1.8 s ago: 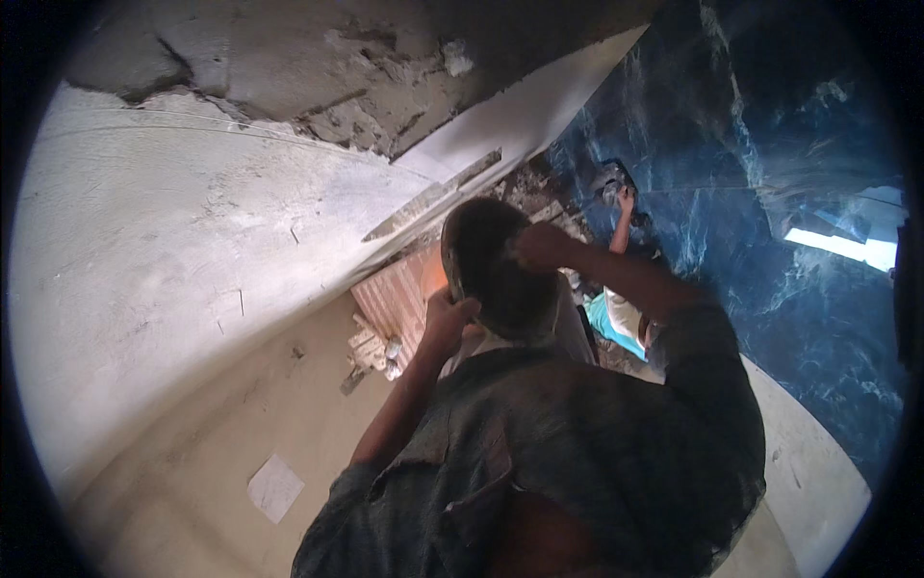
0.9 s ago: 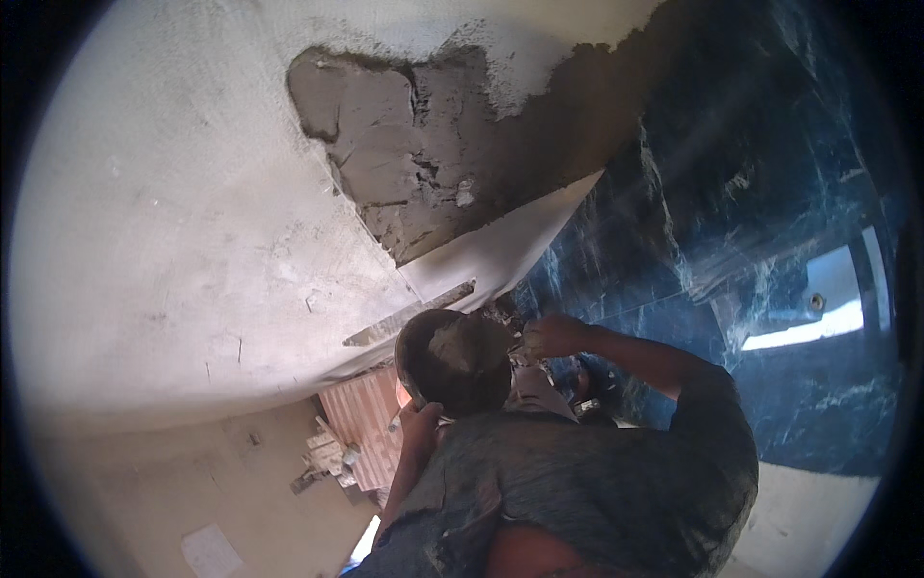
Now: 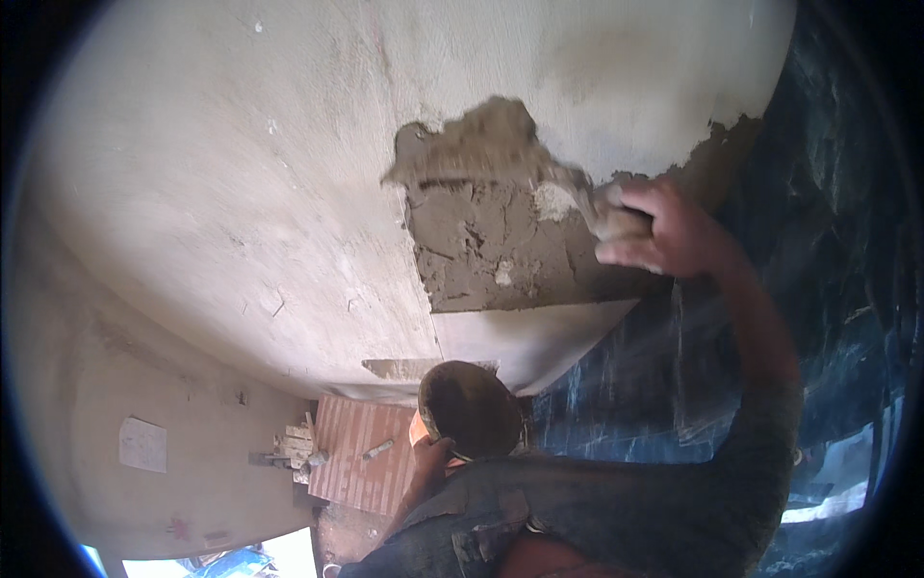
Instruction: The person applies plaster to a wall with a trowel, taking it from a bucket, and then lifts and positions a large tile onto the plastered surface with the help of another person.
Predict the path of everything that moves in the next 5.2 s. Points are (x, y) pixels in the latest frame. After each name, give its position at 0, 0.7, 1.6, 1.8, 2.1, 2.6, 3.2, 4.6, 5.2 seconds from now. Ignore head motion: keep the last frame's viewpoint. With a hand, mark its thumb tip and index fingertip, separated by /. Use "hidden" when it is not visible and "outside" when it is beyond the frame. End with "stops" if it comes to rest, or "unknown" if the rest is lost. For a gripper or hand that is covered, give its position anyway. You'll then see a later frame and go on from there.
pointed steel trowel: (513, 162) (489, 84) outside (507, 62) (469, 93) (488, 25) (482, 138) (480, 29) (458, 106)
right hand: (602, 254)/(605, 222) (575, 93)/(588, 68) (592, 16)/outside (595, 109)/(621, 84) (537, 119)/(569, 92) (553, 74)/(583, 69) (537, 175)/(569, 166) (560, 58)/(594, 42) (515, 146)/(555, 162)

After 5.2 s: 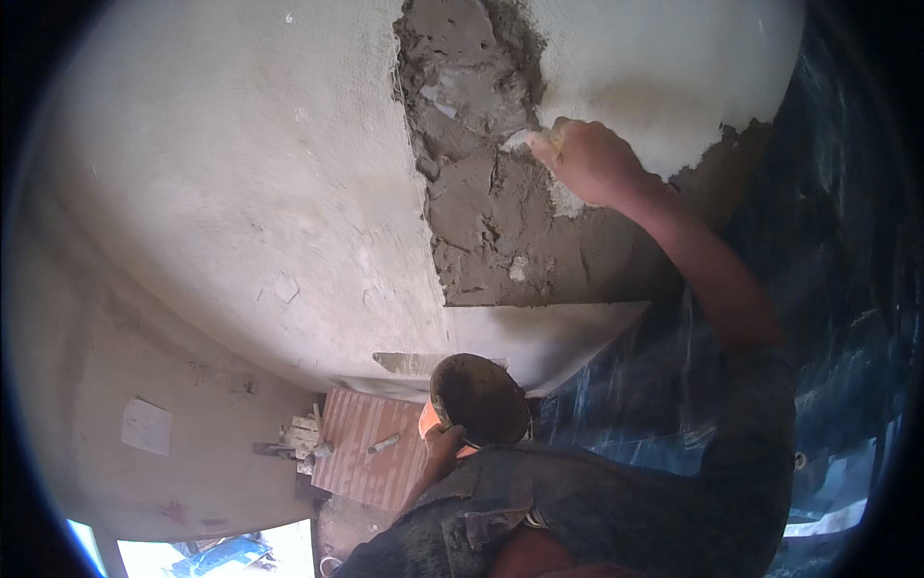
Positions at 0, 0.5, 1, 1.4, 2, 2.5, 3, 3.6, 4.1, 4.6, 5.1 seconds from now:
pointed steel trowel: (481, 101) (482, 64) (529, 24) (523, 119) (516, 140) (555, 150) (559, 250) (513, 374) (524, 390) (522, 411) (505, 435)
left hand: (462, 431)/(459, 431) (462, 434)/(459, 434) (458, 441)/(454, 443) (450, 440)/(447, 441) (454, 437)/(450, 438) (455, 440)/(452, 439) (463, 442)/(461, 439) (470, 441)/(468, 438) stops
right hand: (535, 140)/(573, 158) (544, 92)/(574, 77) (576, 47)/(611, 50) (559, 188)/(574, 190) (526, 205)/(547, 203) (572, 209)/(587, 203) (585, 291)/(596, 278) (561, 388)/(563, 368) (577, 376)/(567, 366) (561, 399)/(553, 395) (531, 438)/(524, 429)

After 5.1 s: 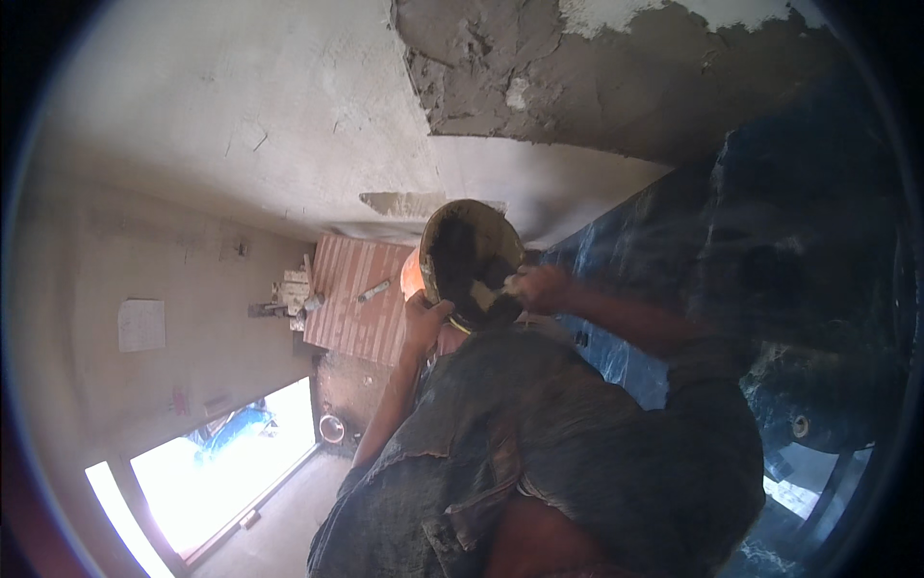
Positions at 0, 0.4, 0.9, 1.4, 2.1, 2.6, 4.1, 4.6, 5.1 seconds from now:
orange plaster bucket: (469, 266) (473, 259) (478, 255) (480, 254) (484, 250) (489, 254) (479, 252) stops
pointed steel trowel: (491, 293) (486, 282) (559, 198) (633, 24) (654, 18) hidden (553, 116) (593, 72) (562, 153)
left hand: (449, 305)/(446, 298) (450, 302)/(448, 291) (451, 295)/(448, 288) (455, 290)/(452, 285) (460, 287)/(456, 281) (466, 290)/(462, 285) (461, 288)/(456, 285) (456, 290)/(452, 286) (453, 291)/(447, 290)
right hand: (520, 299)/(513, 288) (527, 301)/(524, 281) (608, 245)/(612, 219) (697, 65)/(706, 48) (721, 67)/(741, 49) (770, 12)/(784, 5) (587, 156)/(602, 142) (636, 113)/(653, 93) (592, 190)/(606, 175)

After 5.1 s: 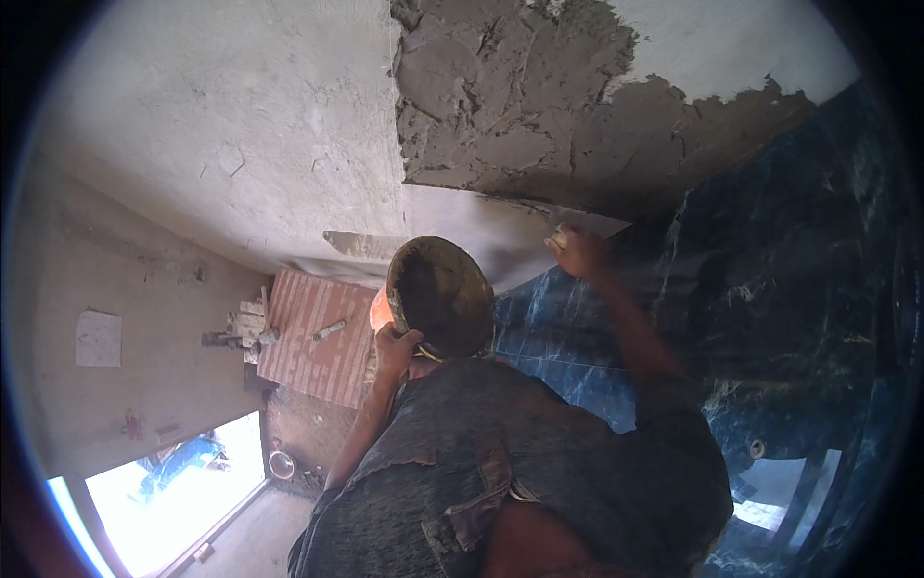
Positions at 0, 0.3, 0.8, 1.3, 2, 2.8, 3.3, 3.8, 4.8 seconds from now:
pointed steel trowel: (527, 207) (502, 194) (492, 192) (513, 190) (574, 149) (559, 107) (622, 7) outside outside
right hand: (552, 242)/(565, 228) (528, 233)/(539, 218) (519, 223)/(530, 219) (550, 218)/(561, 206) (589, 202)/(604, 190) (584, 156)/(599, 147) (662, 71)/(682, 58) (711, 36)/(729, 31) (700, 40)/(708, 48)

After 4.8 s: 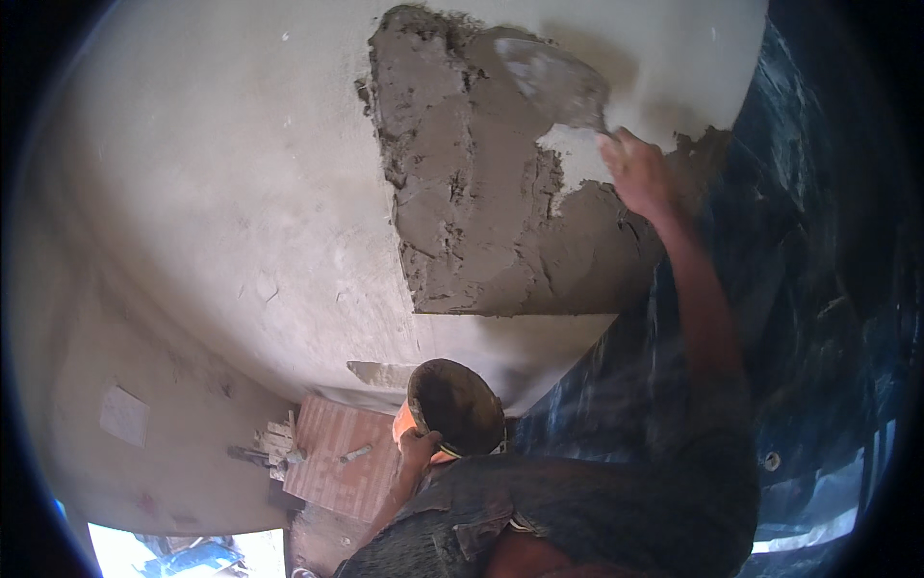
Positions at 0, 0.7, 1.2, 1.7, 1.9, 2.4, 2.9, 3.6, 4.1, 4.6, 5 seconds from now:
pointed steel trowel: (563, 87) (500, 100) (536, 59) (579, 95) (578, 78) (593, 119) (572, 269) (506, 393) (490, 400) (467, 440) (472, 436)
right hand: (602, 138)/(618, 138) (538, 147)/(558, 153) (559, 80)/(587, 80) (611, 144)/(632, 137) (615, 124)/(633, 122) (618, 169)/(631, 187) (596, 328)/(599, 313) (553, 404)/(551, 387) (524, 402)/(518, 397) (494, 443)/(490, 432) (507, 450)/(503, 436)

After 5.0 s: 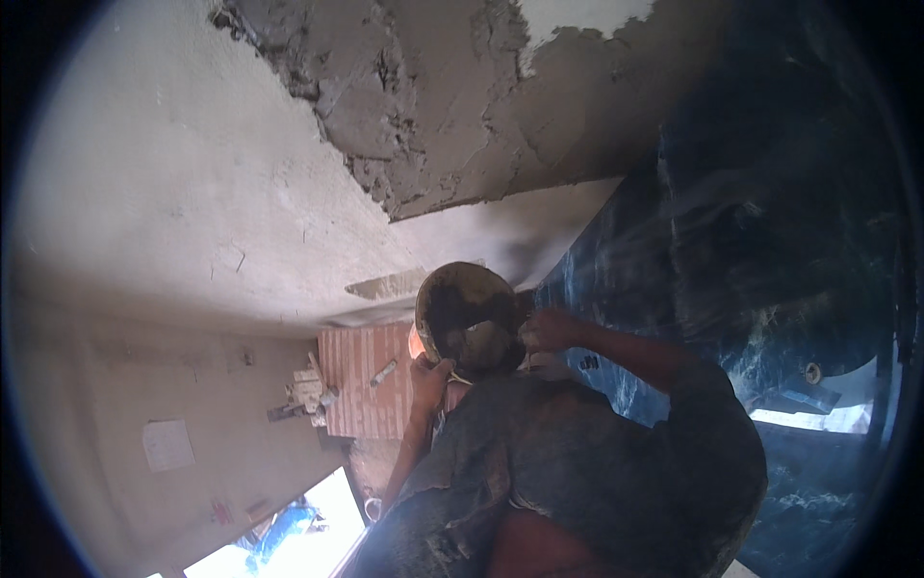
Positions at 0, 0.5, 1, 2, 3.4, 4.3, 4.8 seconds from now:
orange plaster bucket: (468, 319) (473, 316) (474, 314) (474, 310) stops
pointed steel trowel: (488, 344) (523, 295) (593, 62) (594, 27) (556, 6) (580, 45) (594, 30)
left hand: (449, 361)/(447, 355) (452, 354)/(451, 345) (456, 349)/(455, 342) (455, 345)/(454, 341) (453, 333)/(455, 332) (458, 345)/(455, 341) (451, 341)/(452, 333)
right hand: (528, 353)/(521, 336) (578, 324)/(576, 300) (679, 119)/(682, 99) (661, 40)/(678, 16) (635, 32)/(667, 22) (634, 83)/(659, 76) (628, 76)/(659, 75)

